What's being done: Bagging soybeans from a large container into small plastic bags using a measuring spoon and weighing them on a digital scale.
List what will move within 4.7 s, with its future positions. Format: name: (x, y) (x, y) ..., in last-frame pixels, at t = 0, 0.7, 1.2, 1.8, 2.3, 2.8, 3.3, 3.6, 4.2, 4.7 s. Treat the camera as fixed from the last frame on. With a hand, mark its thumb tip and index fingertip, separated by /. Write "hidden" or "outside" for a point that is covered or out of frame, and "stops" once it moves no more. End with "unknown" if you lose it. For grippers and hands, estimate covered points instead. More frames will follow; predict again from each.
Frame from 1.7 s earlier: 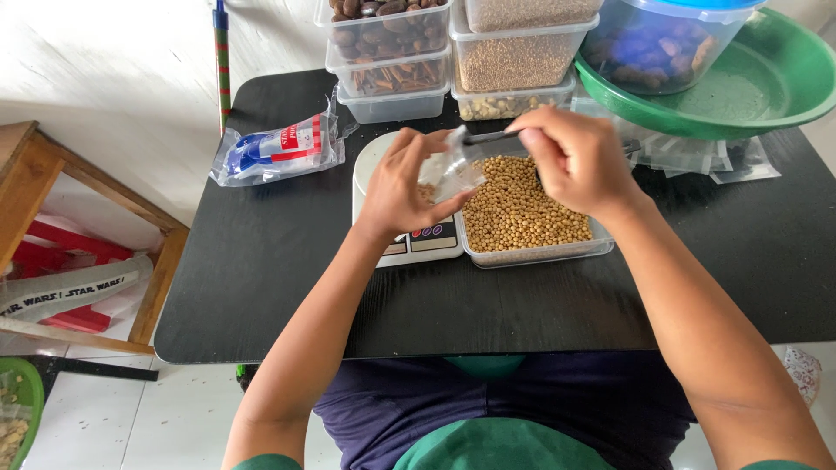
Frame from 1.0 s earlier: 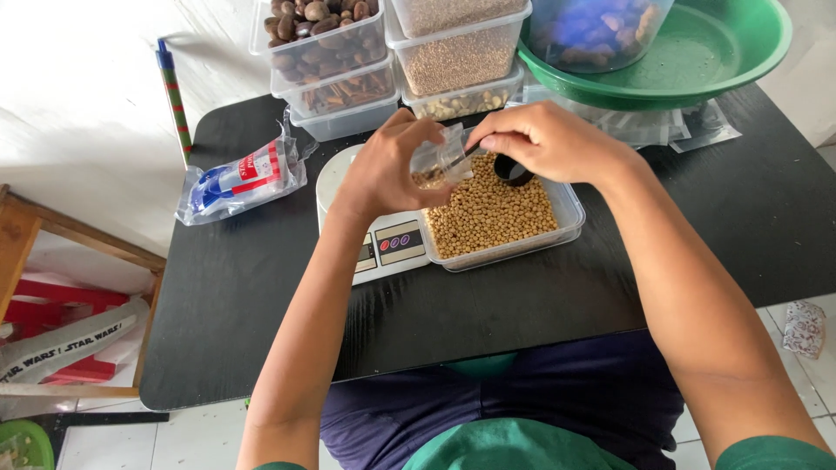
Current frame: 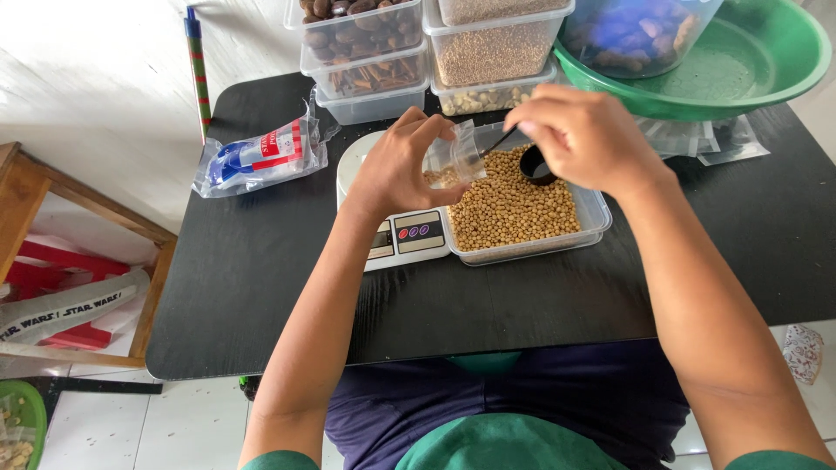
small clear plastic bag of soybeans: (452, 159) (450, 159) (435, 148) (357, 132) (357, 138) (376, 137) (369, 111) (367, 127) (375, 160) (377, 160)
small black measuring spoon: (502, 138) (506, 125) (519, 114) (486, 139) (492, 191) stops
left hand: (466, 189)/(451, 141) (464, 190)/(448, 141) (451, 172)/(433, 130) (349, 79)/(304, 69) (309, 100)/(311, 78) (346, 92)/(348, 75) (336, 108)/(326, 110) (332, 129)/(331, 122) (358, 191)/(356, 172) (377, 208)/(360, 188)
right hand: (528, 121)/(509, 129) (540, 103)/(520, 112) (561, 85)/(545, 92) (516, 117)/(507, 125) (507, 158)/(499, 179) (387, 137)/(397, 76) (384, 110)/(403, 115) (387, 130)/(397, 129) (408, 181)/(409, 177) (410, 199)/(413, 187)

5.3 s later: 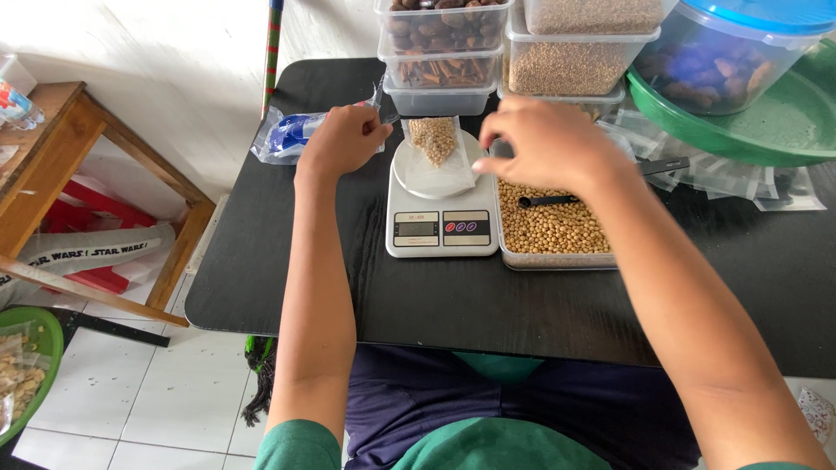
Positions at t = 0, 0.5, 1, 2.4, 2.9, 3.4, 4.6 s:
small clear plastic bag of soybeans: (439, 150) (439, 150) (439, 150) (439, 150) (444, 110) (521, 138) (526, 131)
left hand: (386, 132)/(378, 145) (389, 150)/(379, 156) (403, 148)/(394, 156) (428, 197)/(448, 154) (427, 109)/(435, 104) (541, 67)/(563, 58) (521, 79)/(513, 85)
right hand: (476, 172)/(492, 158) (550, 129)/(560, 134) (498, 168)/(512, 164) (478, 198)/(487, 175) (512, 139)/(519, 134) (542, 100)/(537, 86) (527, 77)/(544, 91)

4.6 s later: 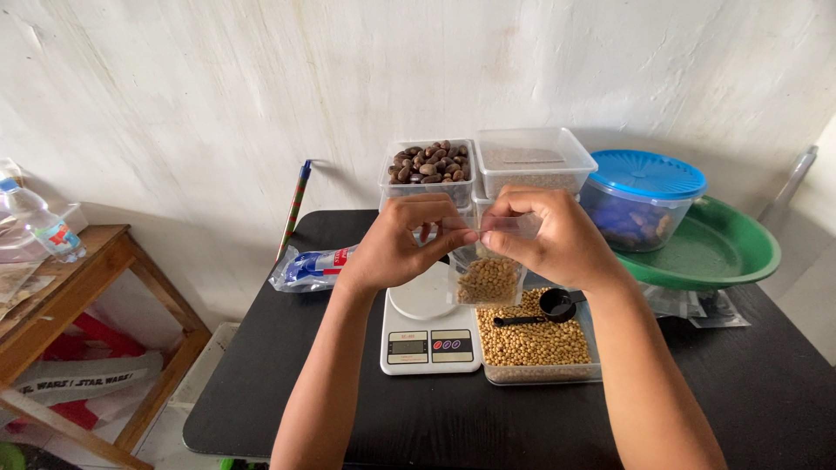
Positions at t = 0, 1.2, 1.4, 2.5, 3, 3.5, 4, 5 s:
small clear plastic bag of soybeans: (487, 265) (473, 277) (474, 275) stops
right hand: (477, 234)/(489, 241) (481, 237)/(494, 246) (482, 239)/(487, 244) (506, 237)/(512, 247) (492, 237)/(502, 242) (493, 240)/(486, 198) (491, 239)/(486, 215) (486, 236)/(488, 230)

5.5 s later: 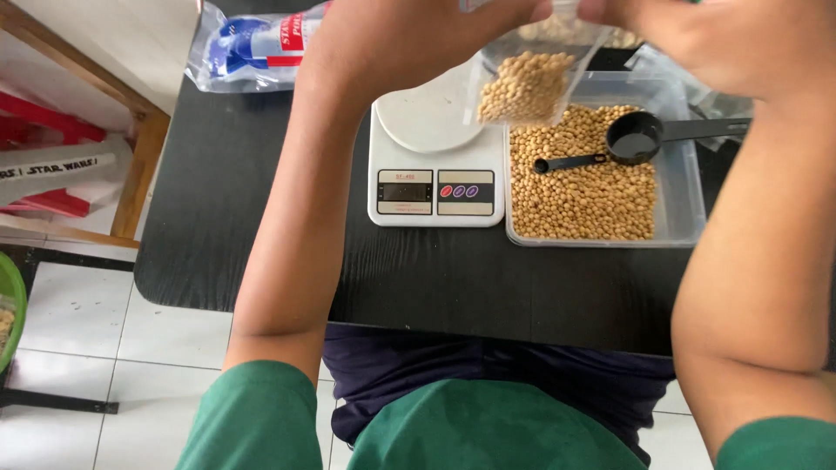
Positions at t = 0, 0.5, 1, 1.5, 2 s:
small clear plastic bag of soybeans: (611, 63) (664, 27) (797, 4) (656, 16) outside

